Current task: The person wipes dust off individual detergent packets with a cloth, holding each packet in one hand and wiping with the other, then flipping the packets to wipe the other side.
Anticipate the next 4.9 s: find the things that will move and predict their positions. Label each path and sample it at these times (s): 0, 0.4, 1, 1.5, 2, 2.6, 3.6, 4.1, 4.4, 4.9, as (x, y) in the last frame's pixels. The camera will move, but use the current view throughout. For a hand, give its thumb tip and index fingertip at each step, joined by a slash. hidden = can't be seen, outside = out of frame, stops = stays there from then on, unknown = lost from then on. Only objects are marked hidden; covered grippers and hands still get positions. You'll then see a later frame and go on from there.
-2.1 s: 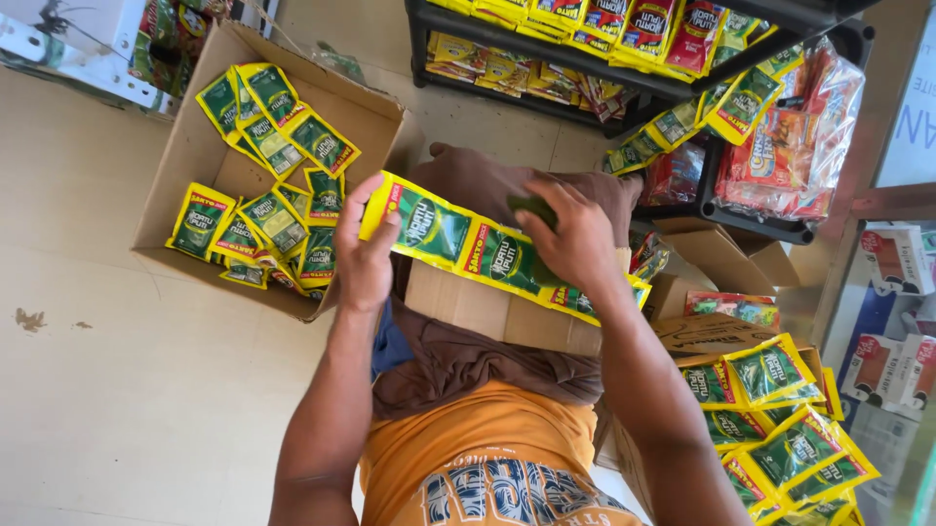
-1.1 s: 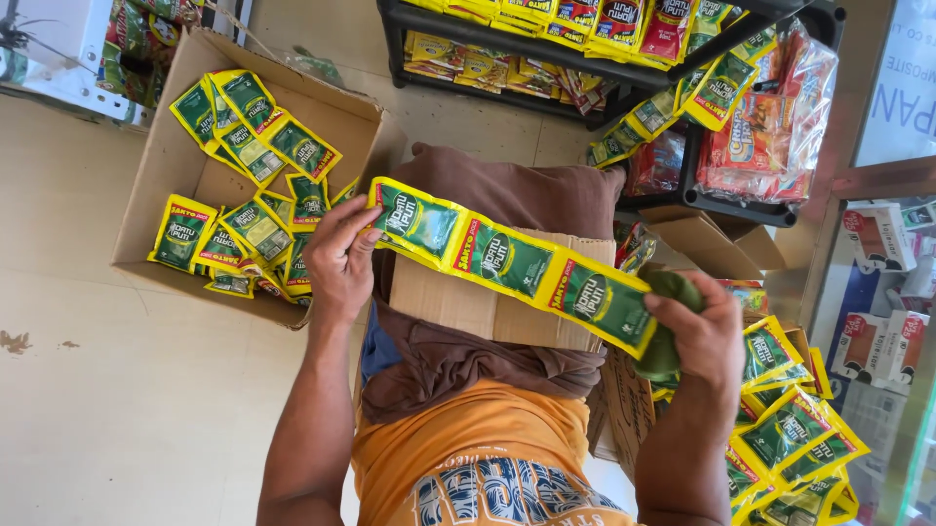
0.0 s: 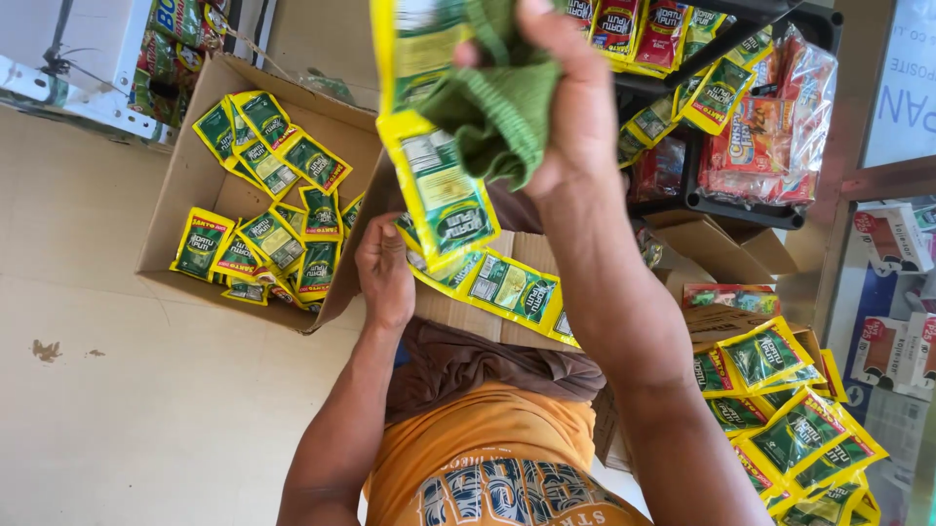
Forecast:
strip of yellow-green sachets: (446, 212) (473, 245) (494, 217) (552, 136) (728, 134) (845, 142) (489, 269) (484, 270) (484, 264) (481, 259)
green cloth: (500, 102) (535, 184) (549, 178) (671, 122) (769, 176) (602, 301) (583, 244) (632, 274) (630, 232) (431, 247)
left hand: (389, 229)/(410, 223) (416, 220)/(424, 198) (437, 153)/(443, 148) (548, 124)/(522, 30) (723, 71)/(690, 72) (810, 115)/(799, 97) (349, 264)/(357, 240) (369, 259)/(377, 258) (366, 257)/(376, 268) (359, 262)/(365, 267)
right hand: (551, 14)/(532, 8) (539, 147)/(539, 131) (513, 170)/(539, 133) (646, 90)/(716, 81) (739, 185)/(839, 84) (582, 256)/(583, 214) (565, 247)/(562, 216) (612, 270)/(632, 249) (611, 233)/(632, 217) (413, 287)/(416, 248)

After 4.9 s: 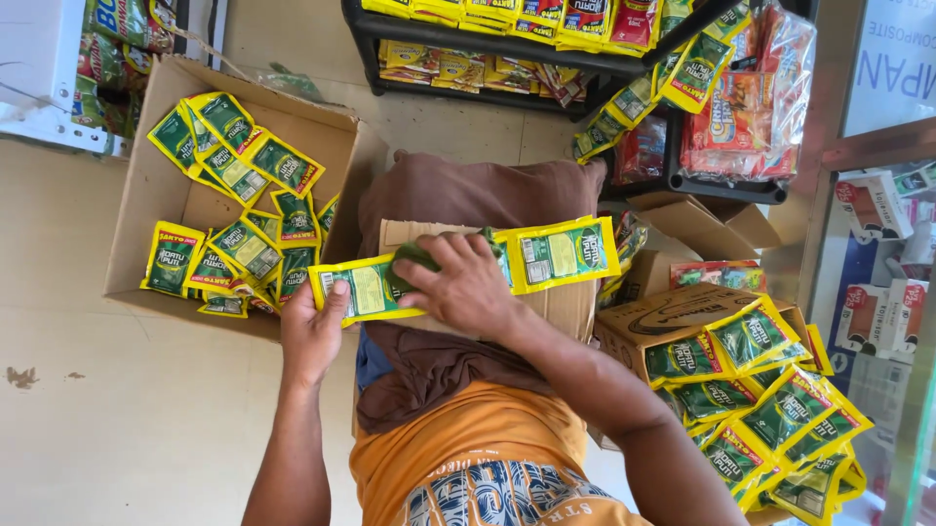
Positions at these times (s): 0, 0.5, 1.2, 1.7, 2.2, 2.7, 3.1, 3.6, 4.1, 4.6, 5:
strip of yellow-green sachets: (468, 269) (460, 271) (470, 281) (472, 285) (468, 279) (466, 279) (462, 278) (455, 278) (476, 301) (482, 291) (477, 293)
green cloth: (414, 263) (619, 229) (612, 273) (641, 296) (522, 276) (516, 283) (515, 283) (502, 251) (540, 283) (546, 271) (536, 269)
left hand: (341, 282)/(349, 285) (333, 288)/(341, 283) (577, 290)/(575, 243) (572, 298)/(573, 246) (490, 292)/(473, 236) (488, 293)/(474, 240) (484, 292)/(470, 239) (343, 288)/(311, 265) (367, 269)/(346, 246) (372, 258)/(351, 233) (360, 243)/(350, 230)
right hand: (399, 306)/(399, 266) (618, 216)/(622, 209) (604, 272)/(611, 255) (630, 291)/(636, 275) (521, 290)/(520, 280) (518, 300)/(521, 296) (515, 299)/(520, 294) (509, 274)/(491, 232) (539, 296)/(535, 272) (550, 281)/(538, 267) (524, 289)/(525, 262)

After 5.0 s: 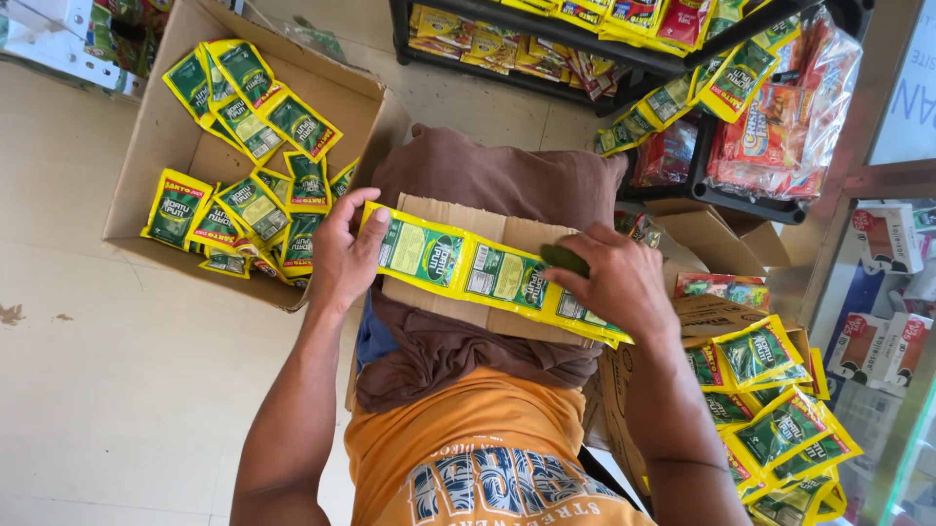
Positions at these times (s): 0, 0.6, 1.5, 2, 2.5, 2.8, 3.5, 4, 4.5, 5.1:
strip of yellow-green sachets: (500, 276) (501, 274) (498, 271) (504, 266) (509, 269) (512, 272) (522, 273) (512, 282) stops
green cloth: (565, 259) (473, 247) (496, 220) (428, 251) (427, 267) (399, 256) (390, 217) (490, 261) (478, 270) (476, 267)
left hand: (387, 211)/(375, 196) (392, 208)/(376, 193) (370, 204)/(369, 188) (356, 215)/(376, 190) (374, 215)/(385, 193) (367, 213)/(384, 195) (357, 229)/(375, 246) (393, 227)/(402, 211) (387, 224)/(398, 211) (386, 224)/(395, 212)
right hand: (550, 278)/(554, 250) (467, 257)/(466, 246) (489, 222)/(493, 206) (424, 281)/(413, 253) (424, 296)/(413, 269) (400, 274)/(394, 254) (379, 223)/(383, 203) (479, 285)/(485, 264) (467, 295)/(469, 271) (469, 291)/(473, 276)

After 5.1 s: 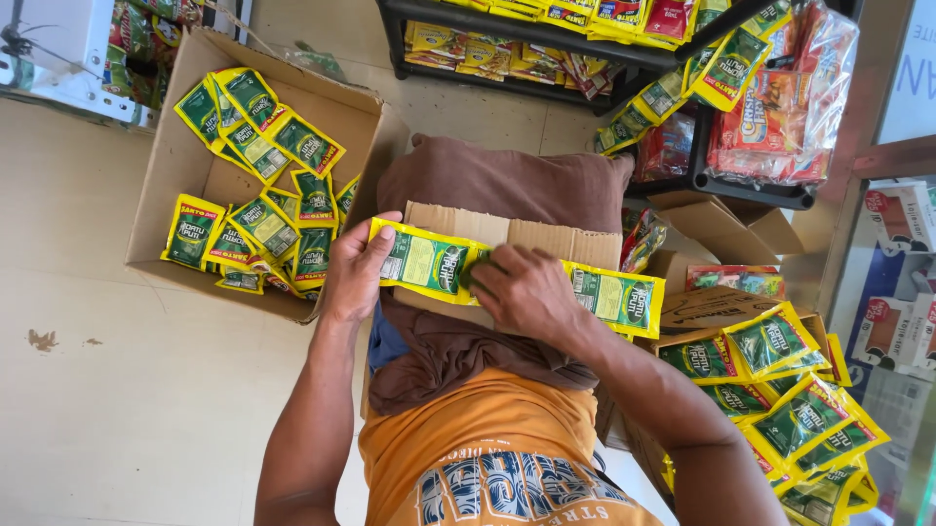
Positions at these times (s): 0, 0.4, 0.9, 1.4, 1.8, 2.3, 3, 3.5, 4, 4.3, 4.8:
green cloth: (480, 267) (531, 279) (567, 277) (621, 247) (642, 251) (642, 260) (666, 266) (619, 285) (605, 289) (595, 317) (564, 288)
left hand: (390, 230)/(400, 218) (387, 230)/(396, 217) (379, 230)/(385, 216) (373, 231)/(374, 217) (592, 321)/(605, 291) (582, 320)/(601, 290) (583, 323)/(602, 295) (512, 298)/(514, 252) (385, 245)/(359, 216) (381, 242)/(370, 226) (371, 225)/(368, 217)
right hand: (474, 292)/(477, 276) (524, 292)/(531, 278) (555, 298)/(561, 284) (612, 255)/(619, 245) (627, 270)/(644, 248) (633, 268)/(645, 252) (657, 267)/(670, 256) (600, 313)/(624, 277) (590, 341)/(607, 282) (593, 338)/(602, 306) (569, 326)/(574, 282)

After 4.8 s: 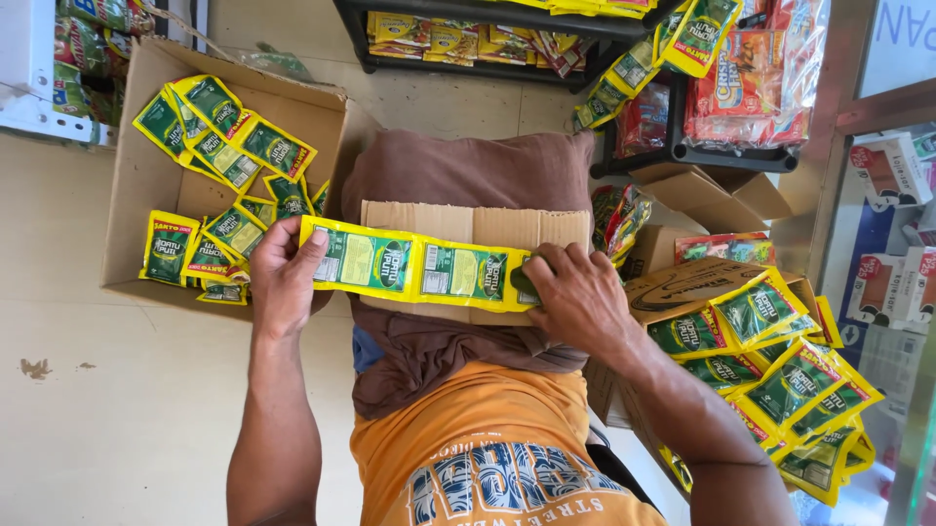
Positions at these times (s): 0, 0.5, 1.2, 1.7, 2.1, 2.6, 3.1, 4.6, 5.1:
strip of yellow-green sachets: (462, 273) (473, 245) (465, 248) (474, 246) (472, 250) (470, 253) (472, 250) (432, 233) (438, 237)
green cloth: (525, 278) (548, 248) (329, 242) (577, 215) (461, 213) (354, 187) (346, 198) (491, 242) (493, 238)
left hand: (322, 234)/(320, 224) (324, 234)/(325, 225) (309, 237)/(321, 231) (317, 233)/(327, 230) (321, 252)/(332, 231) (313, 267)/(337, 192) (303, 226)/(339, 169) (249, 205)/(283, 169) (307, 206)/(308, 181)
right hand: (534, 315)/(534, 270) (554, 273)/(555, 235) (337, 279)/(324, 245) (570, 239)/(577, 216) (472, 243)/(467, 215) (348, 232)/(361, 169) (342, 253)/(358, 179) (491, 261)/(483, 212) (498, 240)/(489, 209)

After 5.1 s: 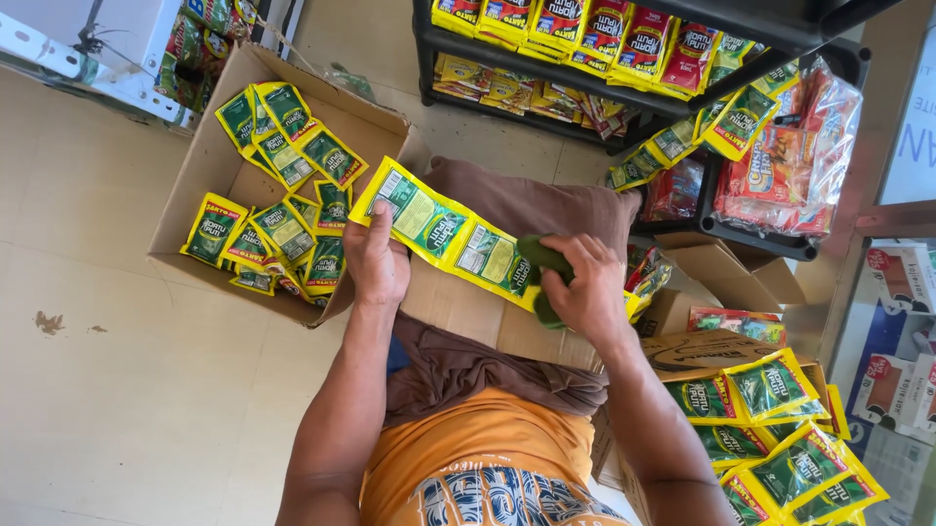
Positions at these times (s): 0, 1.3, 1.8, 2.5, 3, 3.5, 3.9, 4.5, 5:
strip of yellow-green sachets: (494, 257) (510, 258) (512, 264) (498, 251) (502, 251) (500, 250) (499, 259) (498, 243) (484, 266)
green cloth: (546, 267) (440, 227) (426, 233) (514, 272) (619, 304) (589, 276) (576, 278) (587, 301) (497, 259)
left hand: (382, 207)/(384, 186) (356, 205)/(392, 166) (361, 210)/(403, 168) (378, 188)/(402, 178) (369, 185)/(385, 176) (391, 179)/(396, 170) (390, 201)/(388, 180) (379, 249)/(371, 242) (362, 235)/(379, 234)
right hand: (549, 270)/(547, 240) (422, 258)/(419, 233) (406, 249)/(406, 227) (501, 292)/(500, 272) (606, 323)/(606, 307) (578, 293)/(585, 236) (563, 309)/(579, 268) (601, 299)/(602, 280) (476, 273)/(508, 224)

